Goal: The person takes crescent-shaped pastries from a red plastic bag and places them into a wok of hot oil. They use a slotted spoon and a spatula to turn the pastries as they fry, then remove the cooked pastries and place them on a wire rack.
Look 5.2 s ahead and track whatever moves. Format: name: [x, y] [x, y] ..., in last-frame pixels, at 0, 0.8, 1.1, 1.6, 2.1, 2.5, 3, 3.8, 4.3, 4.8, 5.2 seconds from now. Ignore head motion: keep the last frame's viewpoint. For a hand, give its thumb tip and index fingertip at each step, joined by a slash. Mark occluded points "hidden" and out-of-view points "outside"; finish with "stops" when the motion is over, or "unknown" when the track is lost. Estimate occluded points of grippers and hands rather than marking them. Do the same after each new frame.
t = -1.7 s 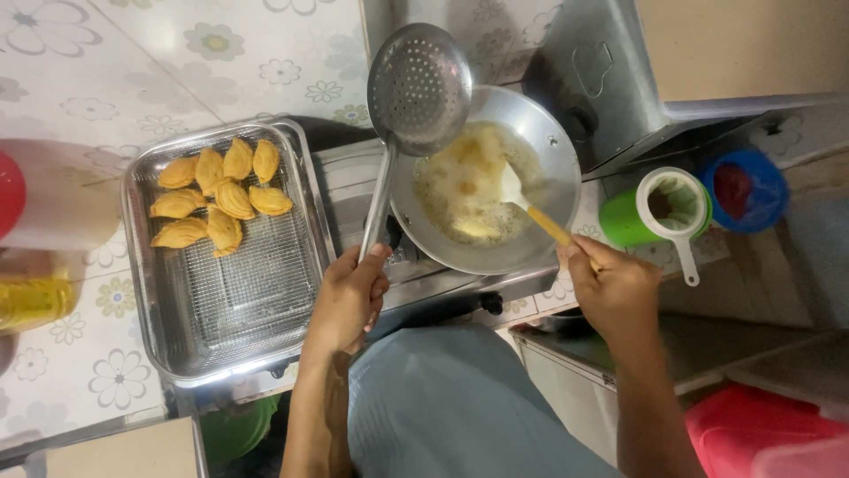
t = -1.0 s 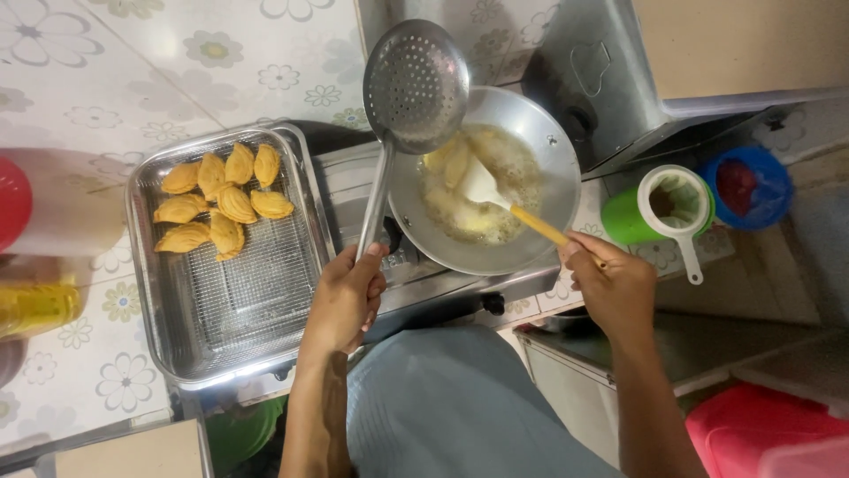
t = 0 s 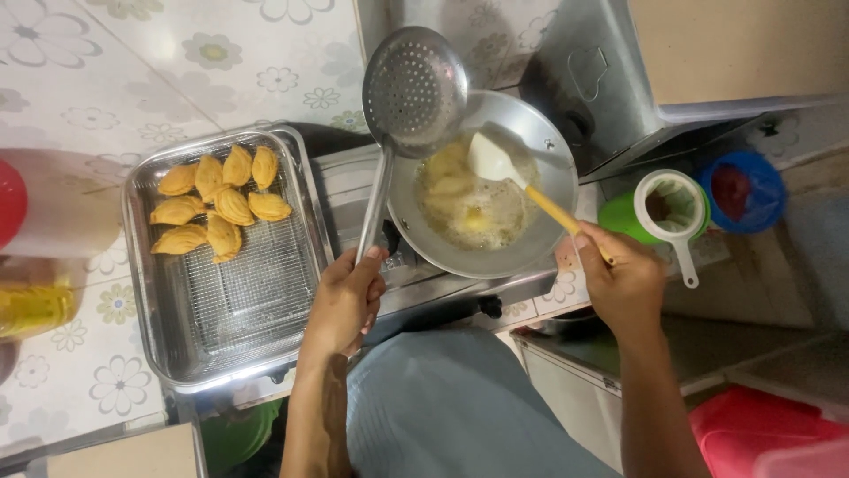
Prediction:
metal slotted spoon: [399, 133] [402, 133] [402, 133] [401, 129] [402, 131] [391, 133] [372, 136] stops
white spatula with yellow handle: [532, 191] [570, 195] [547, 205] [525, 202] [522, 201] [513, 186] [504, 185] [548, 169] [550, 179] [521, 190] [538, 180]
crescent-shaped pastry: hidden hidden hidden [434, 160] [435, 167] [433, 172] [433, 172] hidden hidden [418, 194] [441, 198]
crescent-shaped pastry: [451, 183] hidden hidden [465, 150] [463, 159] [452, 136] [443, 132] hidden hidden [433, 166] [444, 170]
left hand: [374, 248]/[388, 258] [377, 245]/[388, 261] [374, 248]/[390, 257] [373, 246]/[389, 255] [376, 248]/[391, 255] [368, 251]/[385, 262] [366, 252]/[372, 268] [370, 254]/[375, 271] [370, 252]/[377, 272] [364, 253]/[374, 271] [366, 247]/[369, 274]
right hand: [579, 239]/[580, 225] [614, 233]/[614, 220] [589, 234]/[587, 225] [592, 227]/[590, 220] [566, 231]/[563, 222] [567, 223]/[566, 213] [563, 217]/[561, 209] [593, 217]/[592, 202] [597, 210]/[597, 198] [585, 212]/[579, 200] [606, 216]/[597, 200]

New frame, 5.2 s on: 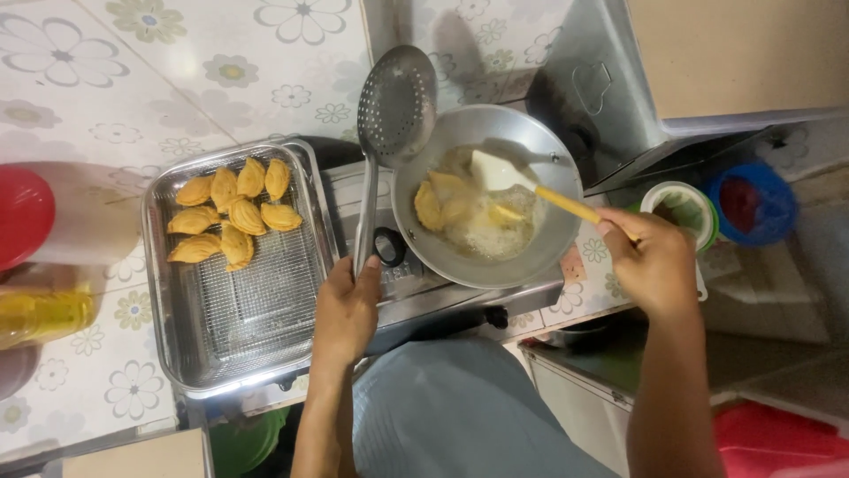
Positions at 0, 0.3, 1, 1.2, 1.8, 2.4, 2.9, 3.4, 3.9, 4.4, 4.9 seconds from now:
metal slotted spoon: [383, 147] [388, 148] [389, 147] [386, 146] [392, 146] [391, 152] [425, 154] [428, 168] [429, 199] stops
white spatula with yellow handle: [541, 191] [522, 211] [547, 224] [542, 205] [550, 246] [516, 250] [514, 248] [522, 254] [544, 258] [544, 244] [534, 229]
crescent-shaped pastry: [428, 206] [428, 206] [428, 206] [428, 206] [428, 206] [435, 215] [441, 202] [476, 250] stops
crescent-shaped pastry: [505, 214] [511, 217] [524, 223] [523, 208] [510, 190] stops
left hand: [372, 257]/[375, 283] [377, 262]/[385, 280] [377, 263]/[385, 284] [376, 261]/[384, 280] [377, 255]/[380, 283] [379, 266]/[384, 287] [389, 257]/[373, 266] [396, 251]/[380, 272] [380, 253]/[373, 278] [378, 265]/[372, 295] [372, 274]/[375, 285]
right hand: [609, 227]/[599, 211] [568, 249]/[566, 240] [598, 262]/[582, 254] [600, 254]/[583, 246] [614, 283]/[604, 271] [575, 280]/[564, 262] [575, 283]/[563, 264] [576, 288]/[564, 276] [594, 297]/[584, 294] [587, 288]/[576, 264] [572, 274]/[569, 262]

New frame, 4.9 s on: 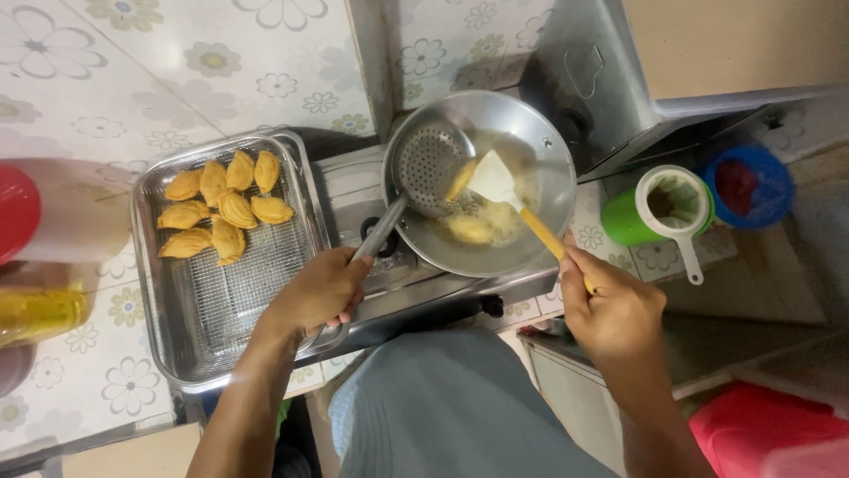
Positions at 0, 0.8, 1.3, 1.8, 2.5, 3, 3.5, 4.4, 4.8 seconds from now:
metal slotted spoon: [419, 190] [412, 177] [426, 160] [422, 152] [420, 150] [415, 149] stops
white spatula with yellow handle: [527, 215] [544, 230] [535, 225] [526, 226] [543, 222] [516, 231] [520, 227] [517, 214] [574, 204]
crescent-shaped pastry: [460, 181] [455, 159] [466, 148] [462, 137] [460, 136] [455, 135] stops
crescent-shaped pastry: [468, 230] [468, 230] [468, 230] [442, 230] [449, 221] [436, 221] [424, 216] [446, 212] [446, 212]
left hand: [364, 264]/[368, 275] [368, 256]/[358, 285] [381, 248]/[372, 274] [379, 239]/[369, 271] [374, 237]/[364, 272] stops
right hand: [566, 260]/[563, 248] [612, 283]/[597, 263] [603, 257]/[598, 242] [606, 259]/[598, 242] [621, 262]/[616, 240] [595, 259]/[577, 247] [601, 252]/[590, 238] [600, 249]/[592, 229] [653, 254]/[644, 232]

